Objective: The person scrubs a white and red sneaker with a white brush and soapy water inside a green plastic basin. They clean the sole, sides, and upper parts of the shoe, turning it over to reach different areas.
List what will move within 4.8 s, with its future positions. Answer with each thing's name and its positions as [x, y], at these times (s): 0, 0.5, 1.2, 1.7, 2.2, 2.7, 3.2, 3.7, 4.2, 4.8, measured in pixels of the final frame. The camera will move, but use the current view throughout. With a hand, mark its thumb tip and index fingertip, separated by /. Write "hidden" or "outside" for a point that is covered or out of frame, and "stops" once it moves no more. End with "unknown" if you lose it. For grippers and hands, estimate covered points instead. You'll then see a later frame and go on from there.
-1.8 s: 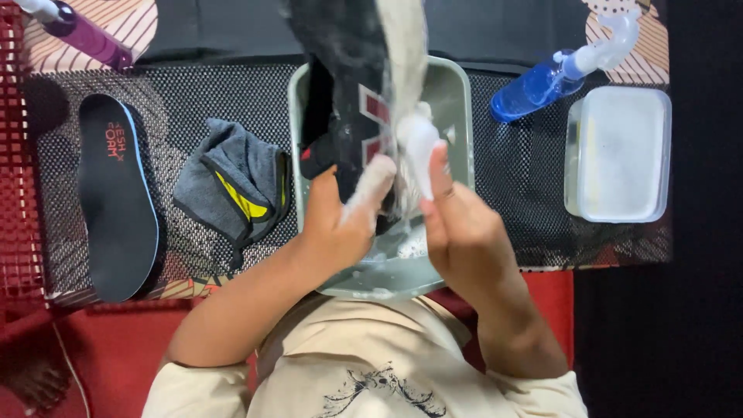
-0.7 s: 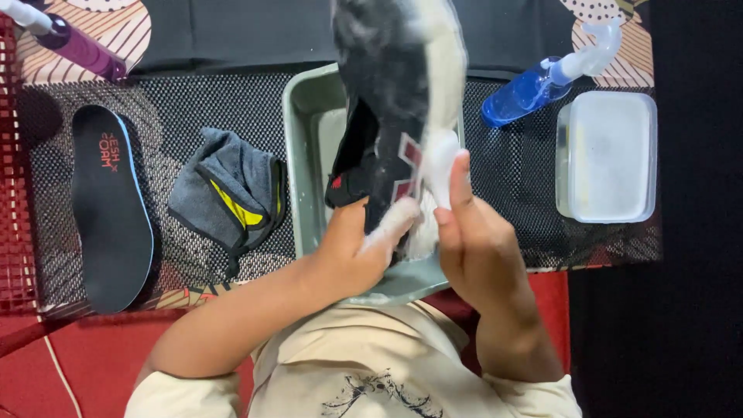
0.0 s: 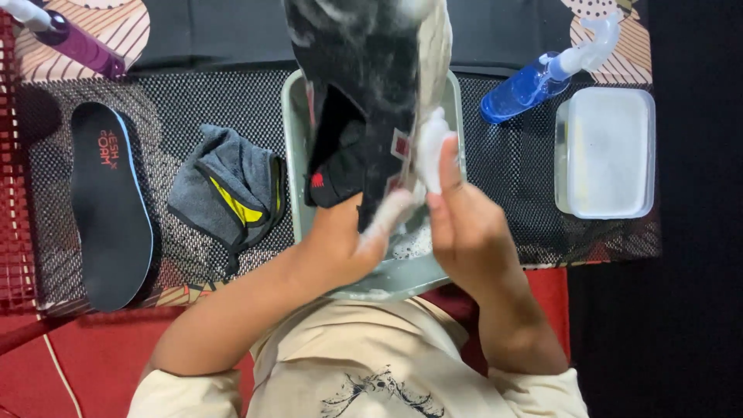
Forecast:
black, white and red sneaker: [374, 110] [334, 102] [284, 87] [278, 80] [289, 94] [404, 144] [393, 144] [388, 137] [354, 117] [383, 131]
white scrub brush: [439, 168] [420, 217] [414, 220] [422, 218] [428, 220] [484, 107] [436, 220] [453, 164] [413, 264] [426, 255]
left hand: [410, 204]/[409, 183] [374, 149]/[379, 167] [326, 154]/[305, 125] [286, 127]/[273, 102] [314, 145]/[303, 115] [398, 229]/[409, 198] [392, 211]/[403, 173] [388, 208]/[395, 172] [359, 171]/[368, 140] [372, 188]/[381, 161]
right hand: [437, 197]/[444, 138] [422, 246]/[423, 192] [415, 244]/[420, 197] [420, 241]/[428, 195] [425, 242]/[435, 195] [481, 144]/[513, 75] [438, 248]/[443, 190] [458, 197]/[471, 140] [431, 293]/[410, 245] [438, 281]/[413, 247]

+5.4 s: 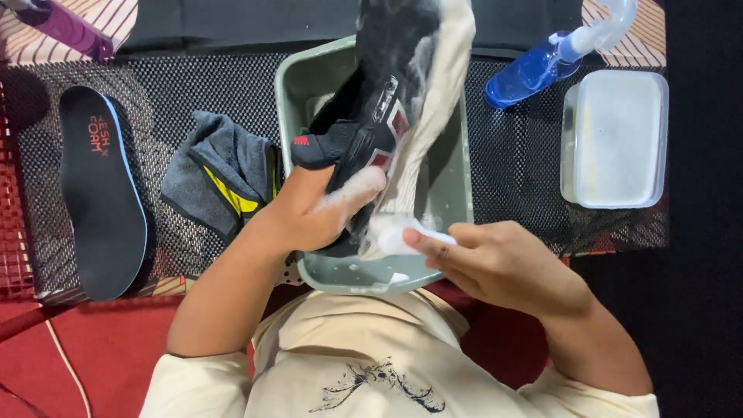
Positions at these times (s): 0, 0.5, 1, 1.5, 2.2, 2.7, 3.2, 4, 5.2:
black, white and red sneaker: [392, 122] [356, 103] [357, 108] [368, 108] [383, 129] [391, 138] [388, 126] [341, 103] [412, 153]
white scrub brush: [423, 239] [438, 235] [456, 246] [424, 275] [451, 220] [488, 120] [444, 196] [445, 228] [528, 211]
left hand: [375, 179]/[386, 167] [341, 148]/[355, 123] [355, 174]/[346, 123] [340, 163]/[349, 129] [348, 193]/[364, 176] [379, 217]/[390, 190] [387, 207]/[396, 182] [365, 159]/[366, 119] [402, 240]/[370, 224]
right hand: [432, 259]/[403, 225] [444, 260]/[416, 228] [462, 276]/[434, 259] [438, 292]/[398, 275] [449, 242]/[426, 205] [491, 146]/[496, 99] [449, 216]/[442, 178] [447, 256]/[439, 213] [506, 240]/[518, 189]

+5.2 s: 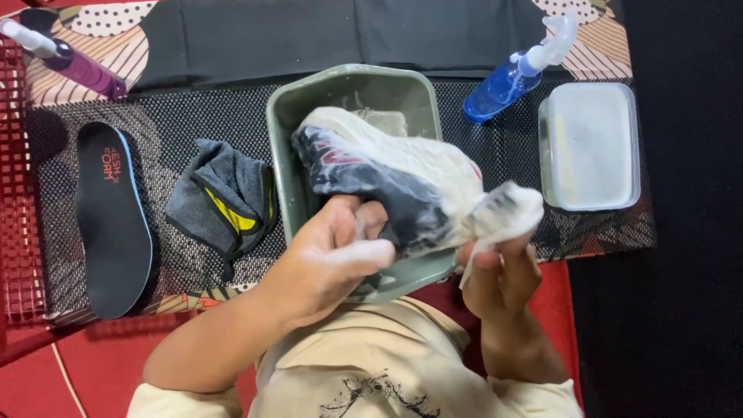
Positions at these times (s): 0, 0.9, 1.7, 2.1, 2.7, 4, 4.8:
black, white and red sneaker: [389, 176] [364, 168] [350, 184] [345, 180] [351, 170] [356, 162] [347, 159]
white scrub brush: [504, 225] [452, 240] [454, 230] [463, 246] [469, 237] [464, 209] [463, 184]
left hand: [385, 256]/[354, 243] [368, 220]/[369, 158] [351, 220]/[338, 182] [326, 211]/[333, 181] [338, 200]/[340, 182] [357, 194]/[359, 154] [345, 178]/[350, 139]
right hand: [485, 253]/[494, 205] [445, 257]/[445, 216] [456, 258]/[435, 213] [443, 241]/[420, 227] [453, 233]/[441, 207] [465, 210]/[443, 178] [454, 182]/[449, 146]

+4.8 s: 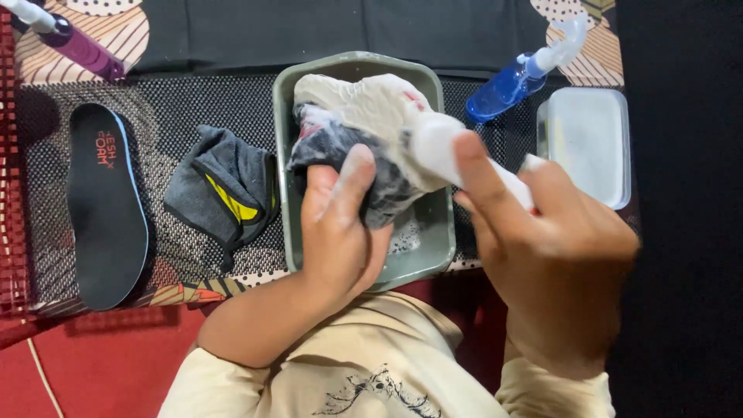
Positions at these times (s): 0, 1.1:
white scrub brush: [478, 172] [489, 195]
left hand: [362, 160]/[367, 121] [370, 176]/[366, 133]
right hand: [468, 170]/[468, 133] [476, 199]/[475, 166]

